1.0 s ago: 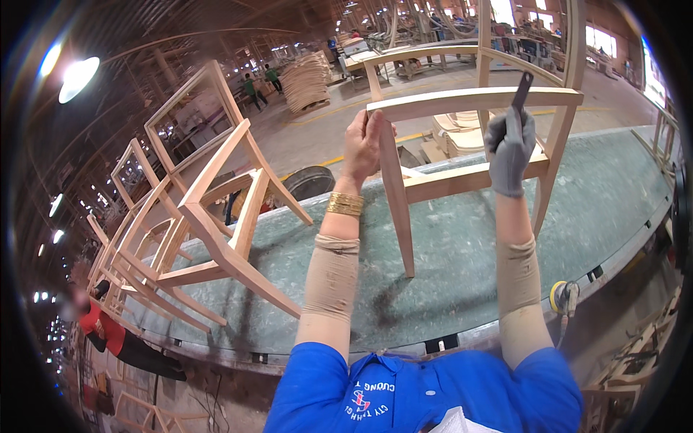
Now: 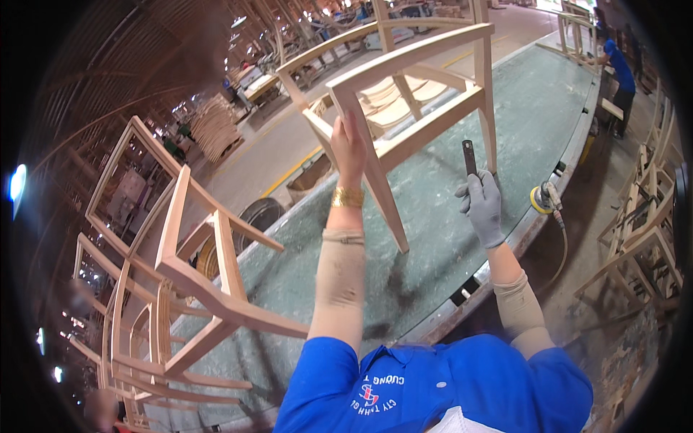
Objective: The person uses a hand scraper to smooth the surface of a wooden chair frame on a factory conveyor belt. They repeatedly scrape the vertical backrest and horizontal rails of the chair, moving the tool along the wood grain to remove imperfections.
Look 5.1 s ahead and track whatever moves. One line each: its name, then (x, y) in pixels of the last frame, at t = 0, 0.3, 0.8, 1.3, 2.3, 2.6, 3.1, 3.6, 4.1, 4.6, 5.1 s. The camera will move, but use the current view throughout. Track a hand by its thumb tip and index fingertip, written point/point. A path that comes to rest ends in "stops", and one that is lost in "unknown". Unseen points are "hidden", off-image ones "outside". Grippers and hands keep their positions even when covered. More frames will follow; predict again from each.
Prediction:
wooden armchair frame: (428, 128) (410, 140) (441, 117) (442, 118) (451, 110) (407, 145) (406, 145) (407, 144) stops
dark flat metal hand scraper: (470, 162) (395, 92) (339, 87) (336, 87) (345, 86) (348, 88) (349, 87) (346, 85) (337, 81) (338, 83) (346, 81)
right hand: (471, 175)/(466, 174) (410, 105)/(413, 102) (358, 95)/(362, 89) (354, 95)/(358, 91) (362, 94)/(365, 94) (366, 96)/(370, 97) (369, 96)/(370, 97) (364, 95)/(366, 96) (356, 92)/(358, 93) (355, 92)/(359, 93) (361, 91)/(364, 91)

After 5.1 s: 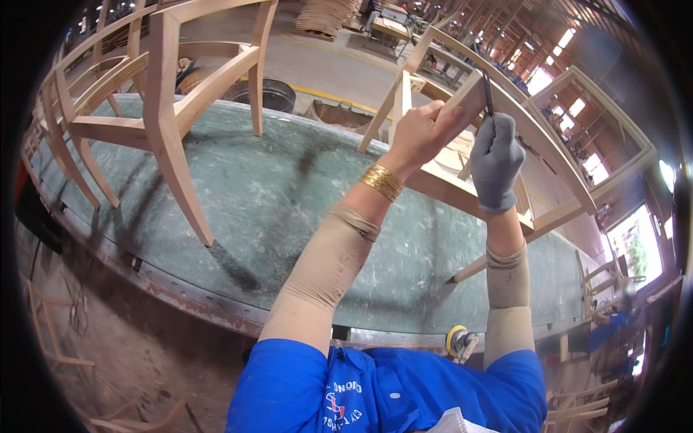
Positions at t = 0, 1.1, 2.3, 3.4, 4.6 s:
wooden armchair frame: (460, 195) (455, 190) (496, 208) (500, 121) (481, 109)
dark flat metal hand scraper: (488, 95) (486, 99) (500, 277) (546, 129) (502, 0)
left hand: (462, 111)/(450, 123) (458, 109)/(448, 117) (472, 95)/(458, 112) outside/(480, 18) (482, 7)/(477, 6)
right hand: (486, 116)/(489, 120) (484, 125)/(485, 128) (491, 280)/(482, 275) (539, 130)/(532, 125) (512, 11)/(514, 13)

